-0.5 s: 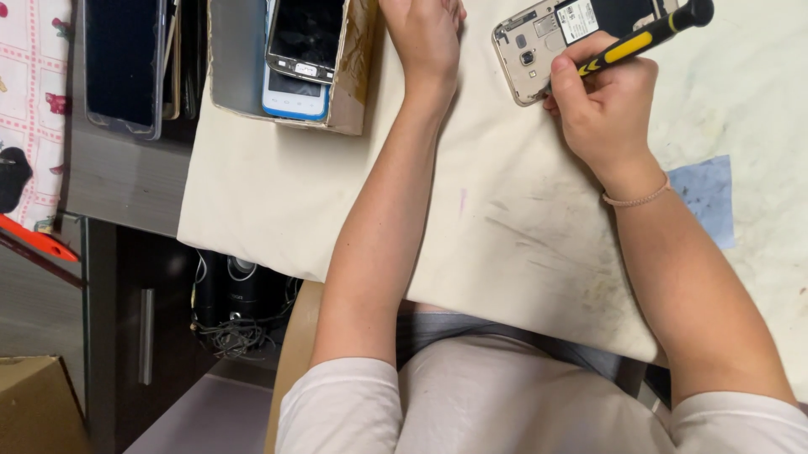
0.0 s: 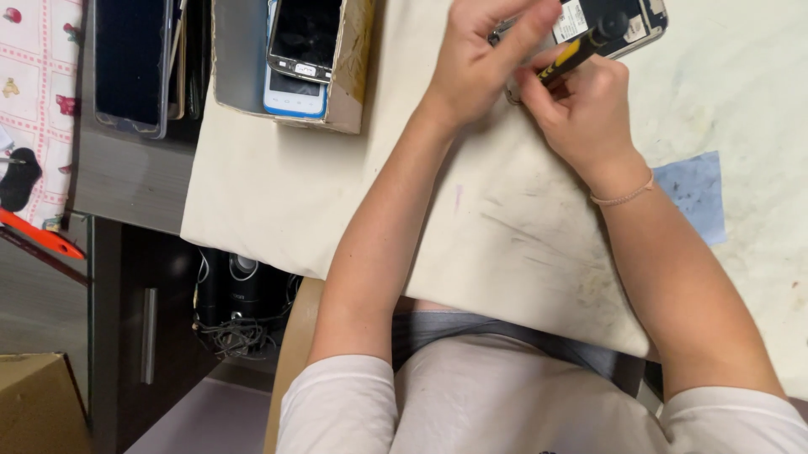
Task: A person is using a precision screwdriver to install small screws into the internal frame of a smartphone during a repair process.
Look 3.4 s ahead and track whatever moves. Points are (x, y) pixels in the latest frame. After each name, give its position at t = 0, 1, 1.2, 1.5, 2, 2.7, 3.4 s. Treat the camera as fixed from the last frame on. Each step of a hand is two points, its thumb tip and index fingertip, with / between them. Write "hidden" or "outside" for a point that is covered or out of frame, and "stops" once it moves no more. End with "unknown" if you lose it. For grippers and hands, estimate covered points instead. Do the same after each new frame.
black and yellow precision screwdriver: (574, 53) (553, 67) (548, 71) (540, 76) hidden hidden hidden
left hand: (560, 29)/(577, 3) (604, 62)/(635, 73) (585, 46)/(612, 64) (578, 41)/(602, 51) (590, 55)/(615, 60) (588, 54)/(610, 67) (593, 59)/(612, 73)
right hand: (522, 72)/(547, 96) (525, 88)/(525, 76) (523, 88)/(520, 85) (519, 89)/(518, 81) (518, 92)/(525, 54) (523, 92)/(524, 80) (517, 85)/(528, 61)

